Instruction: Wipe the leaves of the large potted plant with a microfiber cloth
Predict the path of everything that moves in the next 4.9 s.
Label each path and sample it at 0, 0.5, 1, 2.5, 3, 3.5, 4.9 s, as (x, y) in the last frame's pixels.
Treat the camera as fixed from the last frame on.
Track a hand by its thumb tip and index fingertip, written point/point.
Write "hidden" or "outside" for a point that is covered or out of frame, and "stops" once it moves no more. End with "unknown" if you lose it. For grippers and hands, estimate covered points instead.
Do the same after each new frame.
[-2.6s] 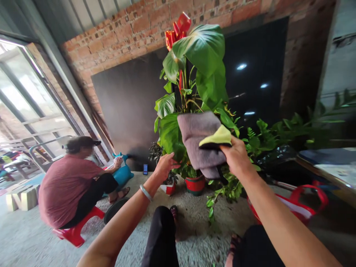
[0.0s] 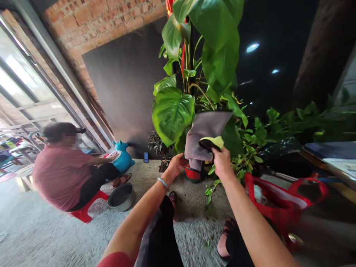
grey and yellow microfiber cloth: (206, 138) (213, 192) (196, 186) (244, 120) (237, 133) (222, 161) (202, 153)
left hand: (185, 153)/(185, 155) (201, 194)/(199, 181) (198, 186)/(192, 185) (231, 129)/(229, 118) (225, 137)/(227, 127) (212, 158)/(214, 148) (197, 163)/(197, 158)
right hand: (210, 149)/(208, 146) (215, 193)/(214, 188) (207, 192)/(204, 187) unknown

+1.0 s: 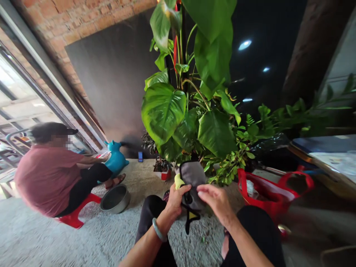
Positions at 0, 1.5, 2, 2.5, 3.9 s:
grey and yellow microfiber cloth: (190, 185) (237, 117) (230, 131) (216, 159) (196, 151)
left hand: (192, 185)/(186, 184) (224, 126)/(222, 114) (218, 135)/(220, 124) (206, 156)/(207, 146) (191, 161)/(191, 156)

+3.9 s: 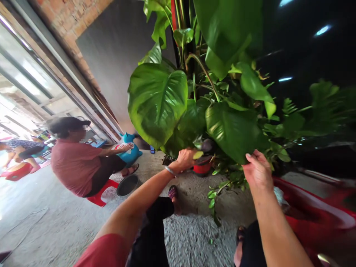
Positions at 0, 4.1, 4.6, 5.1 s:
grey and yellow microfiber cloth: (204, 150) (248, 186) (255, 177) (247, 165)
left hand: (197, 163)/(198, 156) (232, 195)/(238, 192) (247, 192)/(249, 185) (241, 179)/(242, 169)
right hand: (244, 155)/(250, 150) (256, 166)/(257, 167) (261, 165)/(257, 165) (259, 164)/(256, 164)

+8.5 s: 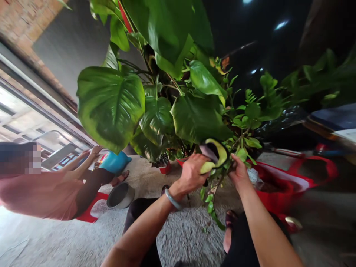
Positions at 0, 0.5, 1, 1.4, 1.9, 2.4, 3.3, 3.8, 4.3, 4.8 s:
grey and yellow microfiber cloth: (214, 156) (210, 149) (215, 153) (212, 198) (209, 191) (205, 155) (148, 167) (133, 165) (138, 186) (150, 208)
left hand: (207, 173)/(209, 168) (204, 168)/(206, 161) (201, 168)/(203, 162) (196, 193)/(200, 190) (196, 186)/(202, 186) (192, 166)/(195, 163) (133, 167)/(134, 152) (118, 161)/(118, 151) (126, 165)/(127, 164) (142, 189)/(151, 190)
right hand: (229, 154)/(230, 153) (228, 154)/(229, 153) (228, 153)/(228, 154) (228, 153)/(228, 153) (228, 152)/(227, 154) (221, 149)/(222, 150) (194, 164)/(200, 160) (194, 165)/(200, 164) (195, 167)/(200, 164) (197, 169)/(207, 170)

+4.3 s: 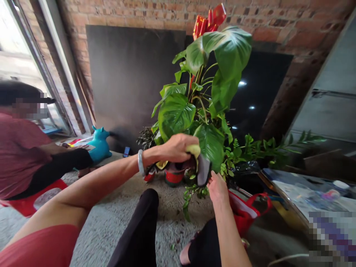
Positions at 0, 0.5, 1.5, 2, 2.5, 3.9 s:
grey and yellow microfiber cloth: (196, 163) (189, 182) (189, 148) (194, 131) (215, 111) (177, 202)
left hand: (189, 150)/(194, 150) (184, 169)/(192, 171) (179, 156)/(185, 157) (183, 145)/(189, 144) (197, 130)/(203, 127) (209, 221)/(203, 195)
right hand: (210, 170)/(211, 170) (212, 171)/(215, 175) (211, 172)/(214, 175) (209, 172)/(212, 174) (210, 171)/(213, 172) (196, 208)/(188, 209)

